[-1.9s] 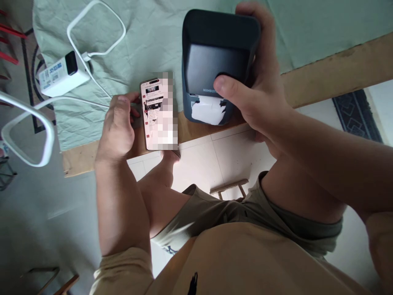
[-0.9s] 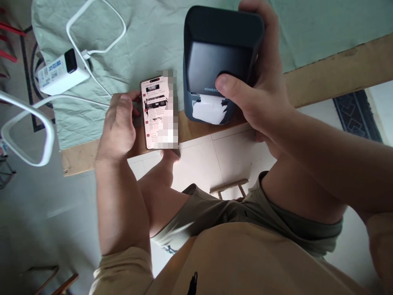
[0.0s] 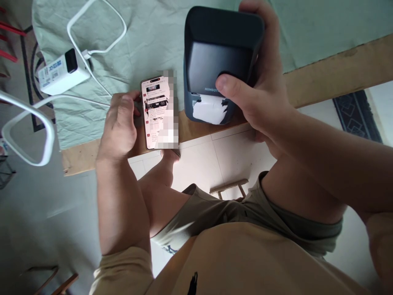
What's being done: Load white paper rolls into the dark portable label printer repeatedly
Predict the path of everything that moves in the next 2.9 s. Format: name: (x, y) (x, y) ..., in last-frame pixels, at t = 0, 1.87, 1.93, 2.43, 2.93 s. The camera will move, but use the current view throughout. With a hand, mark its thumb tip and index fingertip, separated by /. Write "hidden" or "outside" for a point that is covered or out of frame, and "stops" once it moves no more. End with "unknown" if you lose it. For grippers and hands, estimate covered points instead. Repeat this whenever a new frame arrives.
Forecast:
left hand: (124, 94)/(145, 93) (149, 111)/(137, 87) (151, 110)/(137, 87) (158, 116)/(137, 87) (158, 119)/(138, 87)

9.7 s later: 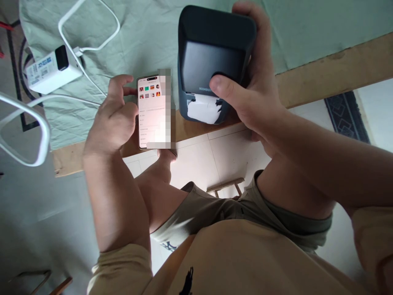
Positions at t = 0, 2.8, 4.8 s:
left hand: (141, 108)/(134, 78) (145, 111)/(132, 89) (157, 111)/(135, 89)

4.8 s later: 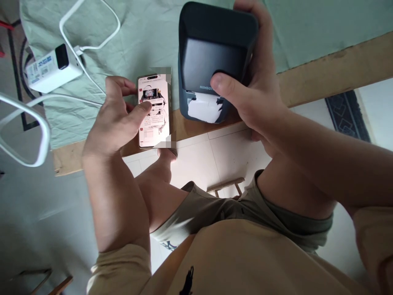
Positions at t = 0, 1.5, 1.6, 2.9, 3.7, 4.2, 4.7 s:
dark portable label printer: (216, 61) (213, 64) (214, 61) (196, 76) (181, 86) (170, 77) (181, 76)
smartphone: (154, 110) (153, 106) (153, 106) (125, 99) stops
white paper roll with wide dark core: hidden hidden hidden hidden hidden (173, 88) (186, 88)
left hand: (158, 110)/(135, 88) (171, 119)/(136, 76) (169, 120)/(139, 75) unknown
right hand: (215, 84)/(235, 7) (216, 85)/(236, 9) (216, 85)/(237, 9) (204, 88)/(205, 16) (201, 103)/(201, 18) outside/(190, 6) (196, 92)/(186, 75)

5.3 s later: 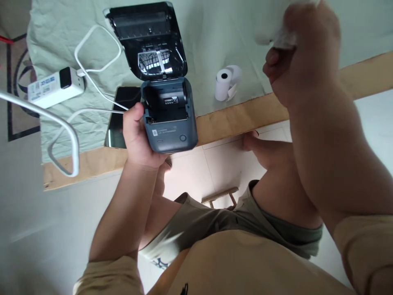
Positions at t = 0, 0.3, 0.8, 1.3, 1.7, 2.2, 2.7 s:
dark portable label printer: (165, 94) (168, 95) (169, 95) (167, 99) (174, 108) (169, 103) (168, 101)
white paper roll with wide dark core: (284, 34) (281, 34) (260, 65) stops
white paper roll with narrow core: (223, 84) (223, 84) (223, 84) (228, 54) (170, 100) (171, 99) (168, 102)
left hand: (133, 103)/(170, 94) (133, 104)/(170, 94) (138, 102)/(169, 97) (137, 103)/(165, 100) (144, 103)/(163, 111) (140, 103)/(167, 101) (140, 102)/(165, 97)
right hand: (294, 17)/(277, 20) (262, 67)/(271, 30) (221, 90)/(214, 68) (226, 76)/(228, 16) (191, 104)/(162, 58) (181, 95)/(178, 92) (184, 100)/(180, 103)

